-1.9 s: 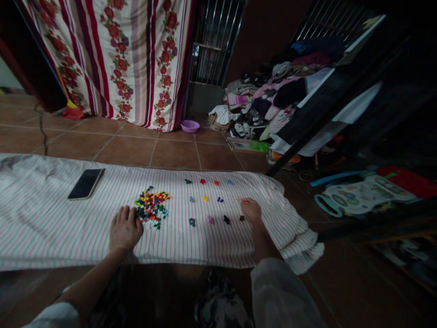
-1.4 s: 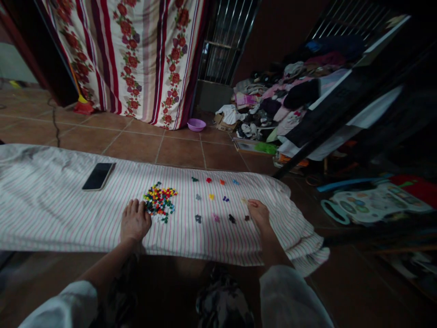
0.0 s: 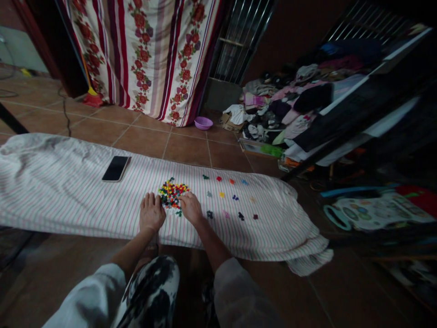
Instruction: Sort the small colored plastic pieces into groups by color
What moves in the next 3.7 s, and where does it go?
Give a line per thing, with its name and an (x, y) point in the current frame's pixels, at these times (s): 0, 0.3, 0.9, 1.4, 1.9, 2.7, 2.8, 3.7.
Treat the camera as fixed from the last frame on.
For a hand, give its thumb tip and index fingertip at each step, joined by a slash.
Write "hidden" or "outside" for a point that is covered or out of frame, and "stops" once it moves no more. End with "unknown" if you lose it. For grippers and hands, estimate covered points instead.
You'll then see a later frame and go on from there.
small gray plastic piece: hidden hidden hidden hidden (183, 196) (213, 192) (212, 193) (214, 214)
right hand: (182, 201)/(177, 200) (181, 202)/(178, 201) (180, 203)/(178, 201) (180, 202)/(179, 201) (185, 200)/(182, 198) (215, 194)/(213, 192) (215, 194)/(212, 193) (217, 218)/(213, 216)

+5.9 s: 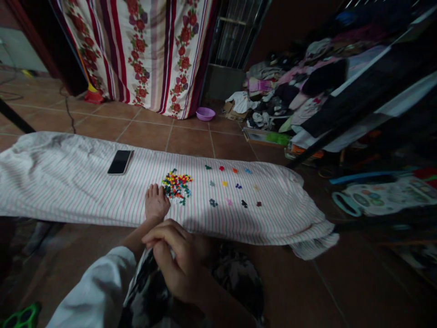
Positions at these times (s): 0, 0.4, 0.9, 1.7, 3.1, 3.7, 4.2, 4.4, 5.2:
small black plastic piece: hidden hidden hidden hidden hidden (218, 193) (247, 201) stops

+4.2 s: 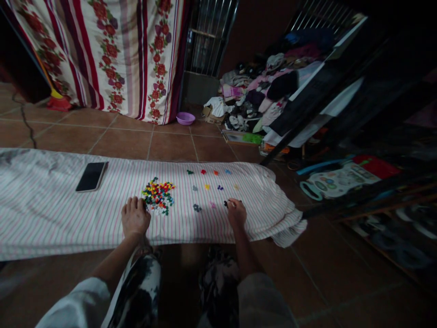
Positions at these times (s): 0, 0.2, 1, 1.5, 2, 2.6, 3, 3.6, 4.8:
right hand: (230, 202)/(228, 201) (230, 202)/(227, 202) (226, 204)/(224, 202) (223, 198)/(221, 197) (157, 205)/(154, 205) (153, 202)/(152, 199) (152, 202)/(152, 198) (151, 201)/(148, 199) (218, 202)/(214, 199)

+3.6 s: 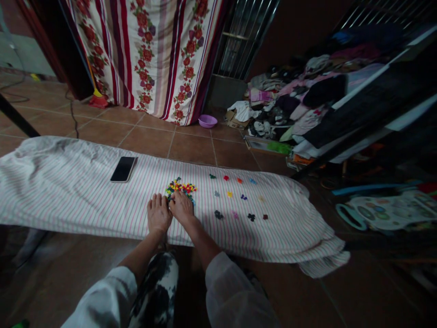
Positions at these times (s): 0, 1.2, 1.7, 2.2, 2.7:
small black plastic piece: hidden (244, 212) (254, 220) stops
right hand: (174, 201)/(171, 198) (242, 213)/(238, 209) (256, 223)/(252, 219) (257, 221)/(254, 221) (211, 210)/(209, 212)

